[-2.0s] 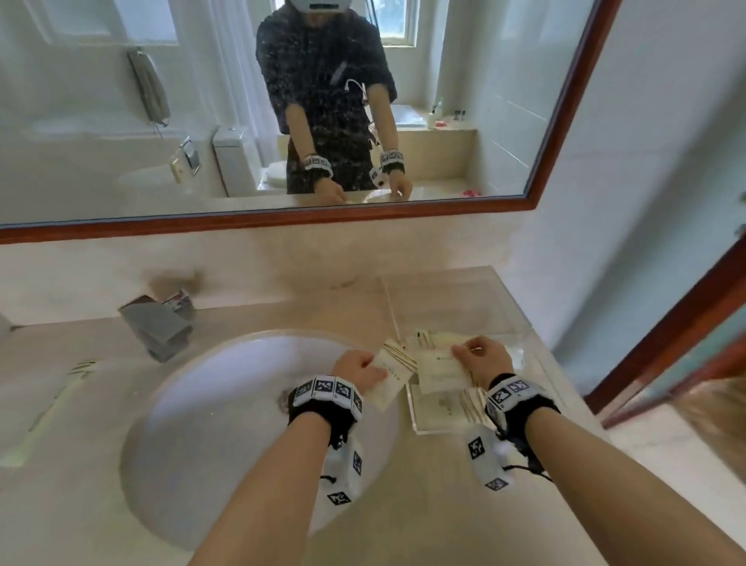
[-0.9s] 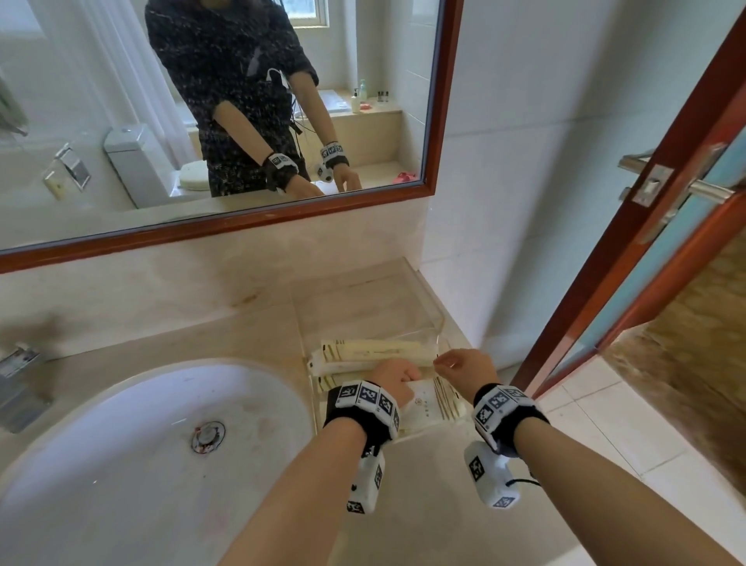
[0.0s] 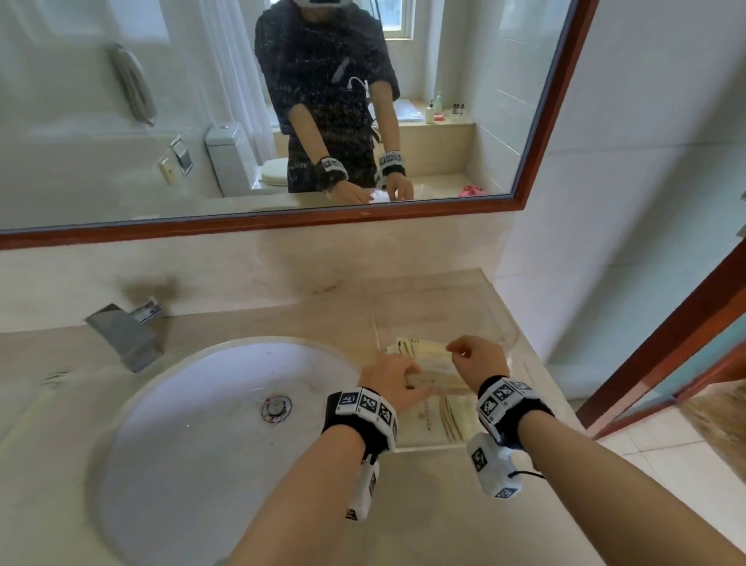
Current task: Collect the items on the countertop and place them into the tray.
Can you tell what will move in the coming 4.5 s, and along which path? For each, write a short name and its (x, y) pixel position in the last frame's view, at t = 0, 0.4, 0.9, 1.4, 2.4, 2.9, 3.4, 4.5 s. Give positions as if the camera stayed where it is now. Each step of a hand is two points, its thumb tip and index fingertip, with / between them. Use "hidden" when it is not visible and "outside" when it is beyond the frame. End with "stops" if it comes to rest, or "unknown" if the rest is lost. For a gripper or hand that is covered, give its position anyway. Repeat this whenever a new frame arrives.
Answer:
long cream toiletry packet: (28, 411) (28, 411) (28, 411) (28, 411) (9, 411) outside (21, 406) (466, 325)
small clear vanity kit packet: hidden outside outside hidden hidden outside outside (417, 353)
left hand: (434, 386)/(419, 373) (263, 401)/(253, 389) (52, 474)/(46, 463) outside outside outside outside (413, 324)/(402, 340)
right hand: (457, 353)/(447, 349) (295, 359)/(284, 360) (111, 401)/(100, 409) outside outside/(14, 417) outside (57, 426)/(59, 432) (484, 356)/(489, 361)

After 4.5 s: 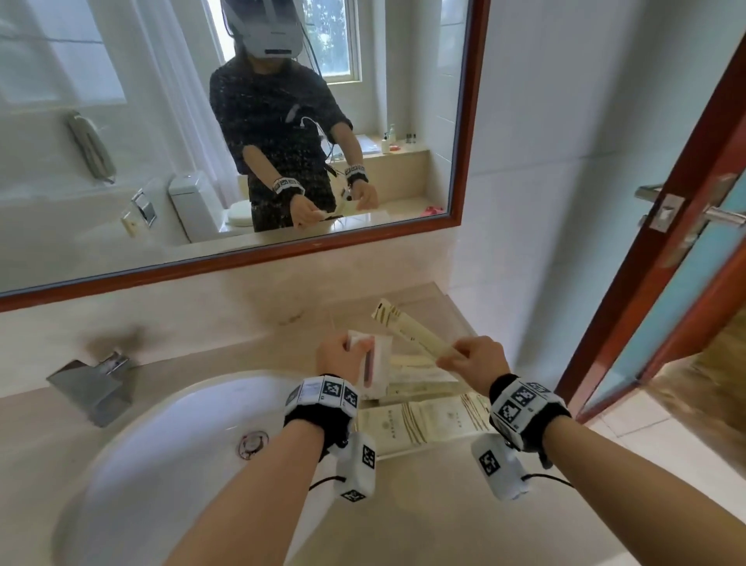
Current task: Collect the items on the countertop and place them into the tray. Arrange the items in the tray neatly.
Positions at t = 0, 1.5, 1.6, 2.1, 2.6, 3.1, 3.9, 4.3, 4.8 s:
long cream toiletry packet: (417, 334) (415, 390) stops
small clear vanity kit packet: (371, 363) (396, 362) (407, 364) (450, 412) (451, 419) stops
left hand: (369, 338)/(361, 354) (380, 362)/(372, 359) (390, 374)/(381, 365) (402, 411)/(407, 401) (386, 406)/(389, 396) (339, 330)/(349, 308) (144, 140)/(170, 108) (111, 190)/(137, 158) (282, 316)/(303, 296)
right hand: (437, 359)/(443, 364) (399, 364)/(402, 369) (405, 358)/(406, 364) (425, 407)/(449, 401) (443, 393)/(435, 384) (413, 319)/(411, 321) (282, 100)/(284, 112) (273, 151)/(282, 162) (384, 294)/(386, 301)

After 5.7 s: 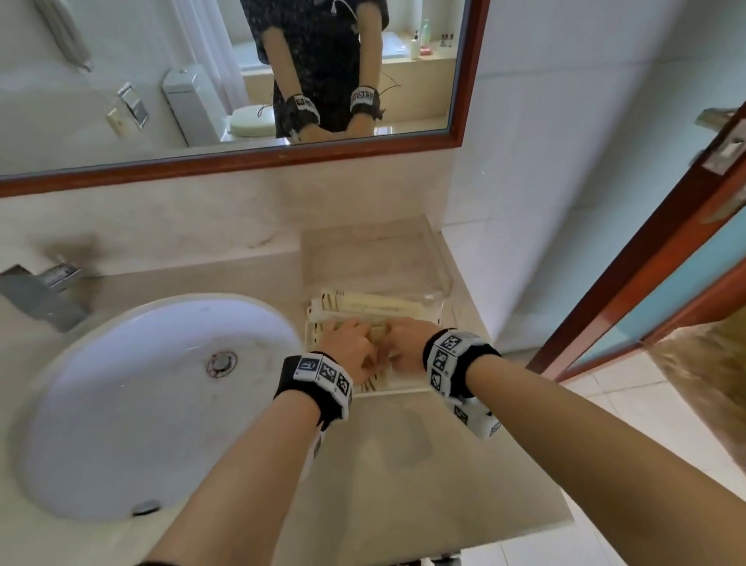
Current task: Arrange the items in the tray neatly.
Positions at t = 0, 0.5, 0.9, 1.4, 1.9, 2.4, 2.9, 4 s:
long cream toiletry packet: (374, 332) (374, 332) (374, 332) (374, 332) (374, 332) (385, 331) (347, 323) (347, 323)
small clear vanity kit packet: (408, 377) (410, 372) (423, 363) (423, 361) (421, 359) (403, 355) stops
cream striped square sachet: (364, 379) (364, 379) (373, 377) (385, 373) (383, 372) (361, 375) (346, 370) (357, 372)
left hand: (380, 363)/(372, 359) (372, 358)/(383, 356) (390, 367)/(384, 376) (380, 361)/(371, 377) (382, 360)/(376, 373) (366, 341)/(374, 336) (337, 384)/(346, 339) (347, 379)/(345, 355)
right hand: (391, 364)/(386, 355) (398, 362)/(391, 364) (430, 340)/(427, 336) (439, 361)/(429, 342) (417, 368)/(416, 342) (414, 362)/(417, 341) (368, 350)/(378, 351) (368, 364)/(376, 354)

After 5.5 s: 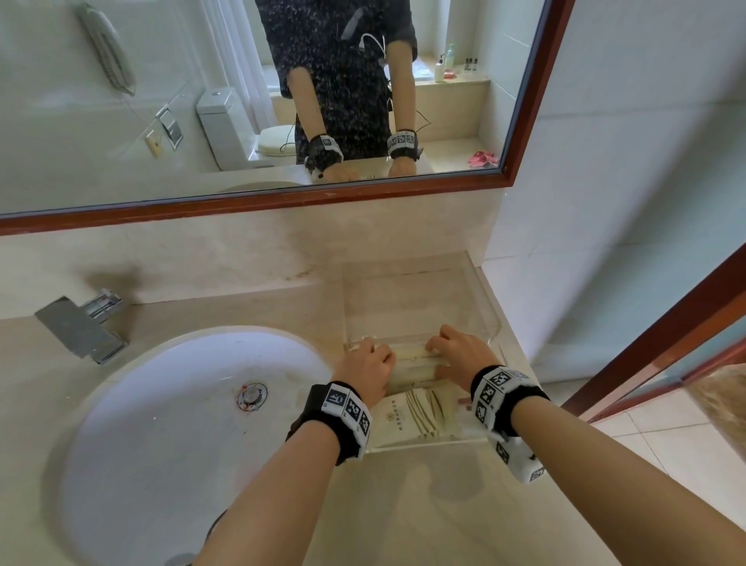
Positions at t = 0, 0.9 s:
left hand: (384, 371)/(391, 350) (397, 382)/(382, 373)
right hand: (436, 369)/(429, 346) (429, 355)/(436, 349)

